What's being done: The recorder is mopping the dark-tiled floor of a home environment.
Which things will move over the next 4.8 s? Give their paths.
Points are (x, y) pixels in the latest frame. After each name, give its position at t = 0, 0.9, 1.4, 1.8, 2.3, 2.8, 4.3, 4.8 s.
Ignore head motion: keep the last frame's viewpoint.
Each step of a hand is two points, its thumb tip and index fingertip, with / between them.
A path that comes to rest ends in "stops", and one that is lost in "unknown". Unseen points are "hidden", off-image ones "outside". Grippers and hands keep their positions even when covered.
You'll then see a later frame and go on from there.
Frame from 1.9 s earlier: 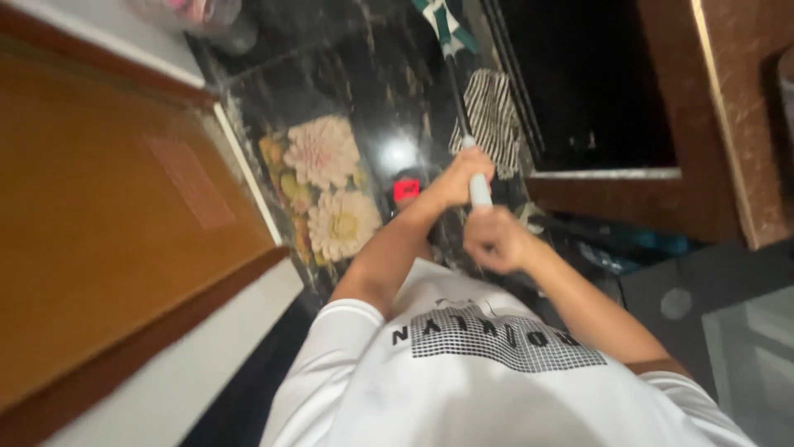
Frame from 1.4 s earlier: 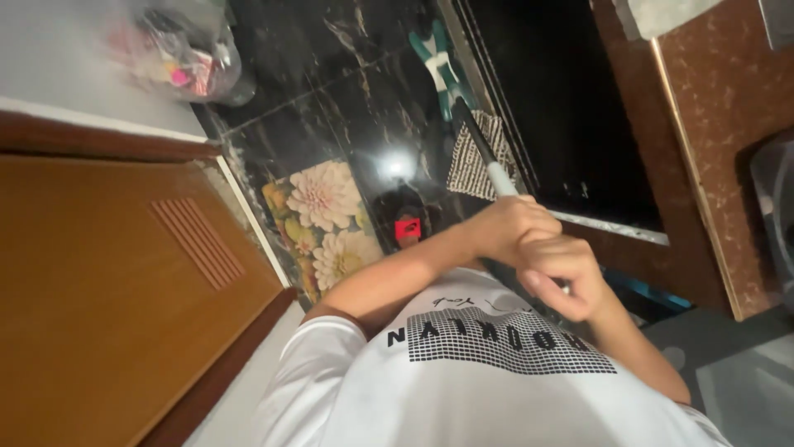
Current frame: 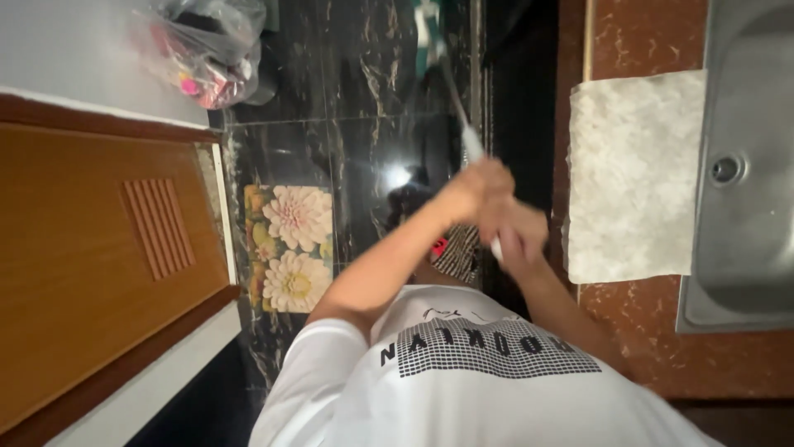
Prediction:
mop with green X-shaped head and white grip: (463, 120) (402, 127) (333, 186) (286, 217) (280, 260) (249, 302) (260, 309) (318, 209)
left hand: (497, 220)/(500, 202) (477, 193)/(470, 179) (422, 239)/(415, 228) (395, 262)/(379, 231) (396, 298)/(386, 275) (370, 329)/(358, 304) (369, 340)/(364, 326) (387, 288)/(385, 267)
right hand: (495, 219)/(491, 239) (464, 207)/(467, 221) (382, 291)/(383, 296) (345, 312)/(360, 308) (340, 364)/(359, 359) (321, 410)/(335, 405) (281, 446)/(287, 441) (322, 329)/(329, 326)

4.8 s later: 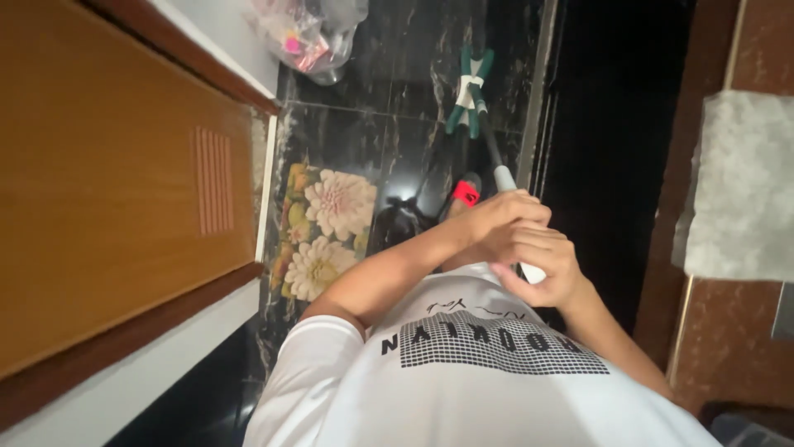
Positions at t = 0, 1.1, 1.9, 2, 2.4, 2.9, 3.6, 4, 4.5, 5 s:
mop with green X-shaped head and white grip: (495, 154) outside outside outside outside outside outside outside outside outside
left hand: (530, 247)/(532, 227) (661, 19)/outside outside outside outside outside outside outside outside outside
right hand: (495, 266)/(504, 263) outside outside outside outside outside outside outside outside outside

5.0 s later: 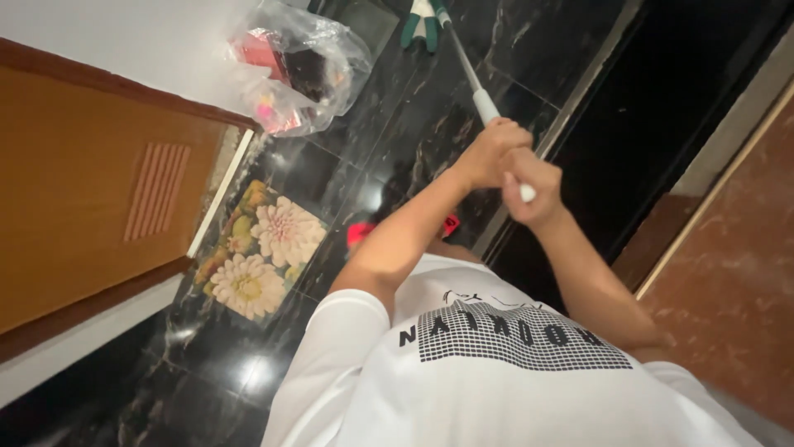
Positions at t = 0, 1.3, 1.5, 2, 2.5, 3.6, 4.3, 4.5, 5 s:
mop with green X-shaped head and white grip: (473, 81) (232, 353) (233, 354) (152, 442) (166, 374) outside outside outside outside
left hand: (526, 171)/(521, 156) (278, 433)/(273, 414) (285, 411)/(278, 406) outside (199, 431)/(201, 418) outside outside outside outside
right hand: (507, 173)/(504, 174) outside outside outside outside outside outside outside outside

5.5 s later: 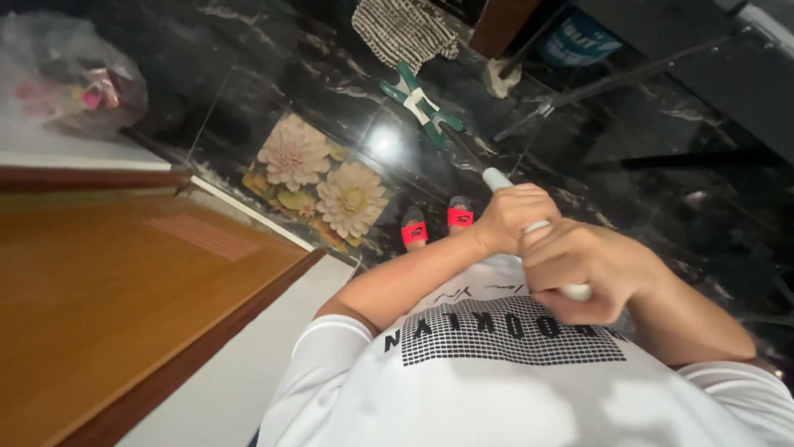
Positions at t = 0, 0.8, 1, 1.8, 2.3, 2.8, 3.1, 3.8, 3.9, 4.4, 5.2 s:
mop with green X-shaped head and white grip: (479, 164) (463, 189) (471, 168) (497, 203) (520, 232) (586, 332) (617, 350) (642, 330) (642, 323) (610, 251) (640, 251)
left hand: (557, 227)/(551, 218) (505, 286)/(513, 267) (507, 266)/(507, 247) (548, 293)/(556, 273) (571, 322)/(572, 299) (590, 440)/(636, 421) (611, 445)/(659, 443) (611, 426)/(643, 412) (611, 420)/(646, 404) (568, 335)/(576, 320) (582, 345)/(598, 335)
right hand: (547, 296)/(555, 298) (483, 327)/(490, 334) (488, 294)/(490, 299) (534, 333)/(534, 334) (571, 359)/(581, 364) outside outside outside outside (571, 358)/(577, 370) (589, 364)/(598, 371)

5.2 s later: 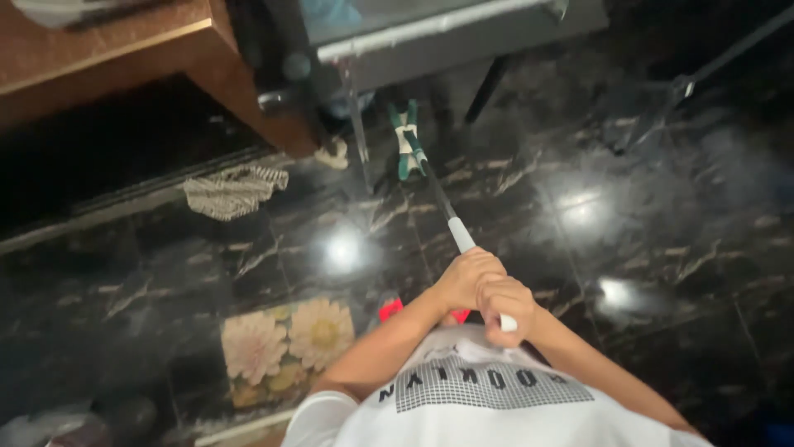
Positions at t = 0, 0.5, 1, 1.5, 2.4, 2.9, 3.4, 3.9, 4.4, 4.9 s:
mop with green X-shaped head and white grip: (448, 209) (468, 155) (491, 151) (541, 244) (517, 267) (365, 357) (242, 377) (212, 294) (161, 366) (88, 381)
left hand: (499, 299)/(500, 281) (509, 227)/(502, 211) (518, 217)/(513, 200) (577, 355)/(582, 322) (556, 367)/(555, 343) (470, 378)/(447, 371) (324, 370)/(318, 369) (299, 293)/(282, 291) (260, 312)/(247, 319) (197, 320)/(175, 325)
right hand: (487, 321)/(494, 322) (489, 241)/(496, 238) (500, 219)/(505, 218) (572, 361)/(580, 361) (556, 390)/(575, 391) (451, 445)/outside (339, 444)/(333, 443) (291, 330)/(281, 326) (240, 354)/(239, 344) (161, 354)/(155, 347)

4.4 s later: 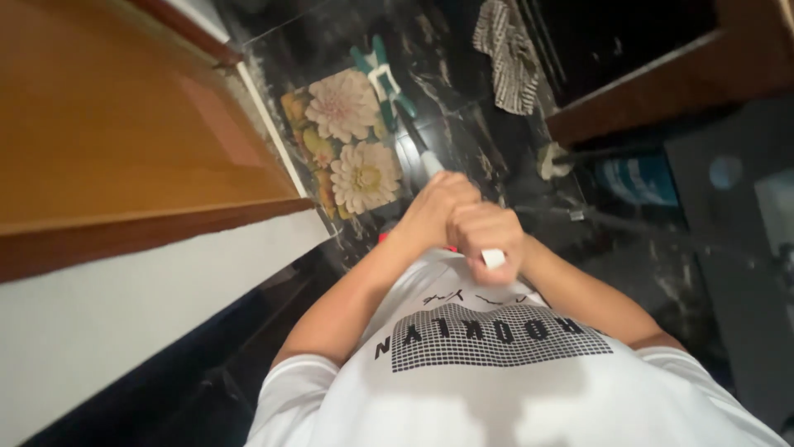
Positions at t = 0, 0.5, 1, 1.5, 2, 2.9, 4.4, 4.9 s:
mop with green X-shaped head and white grip: (422, 147) (364, 30) outside outside outside outside outside outside
left hand: (478, 230)/(469, 216) (432, 127)/(424, 104) (367, 18)/(359, 1) outside outside outside outside outside
right hand: (470, 260)/(483, 261) (418, 125)/(427, 120) (342, 5)/(353, 9) outside outside outside outside outside

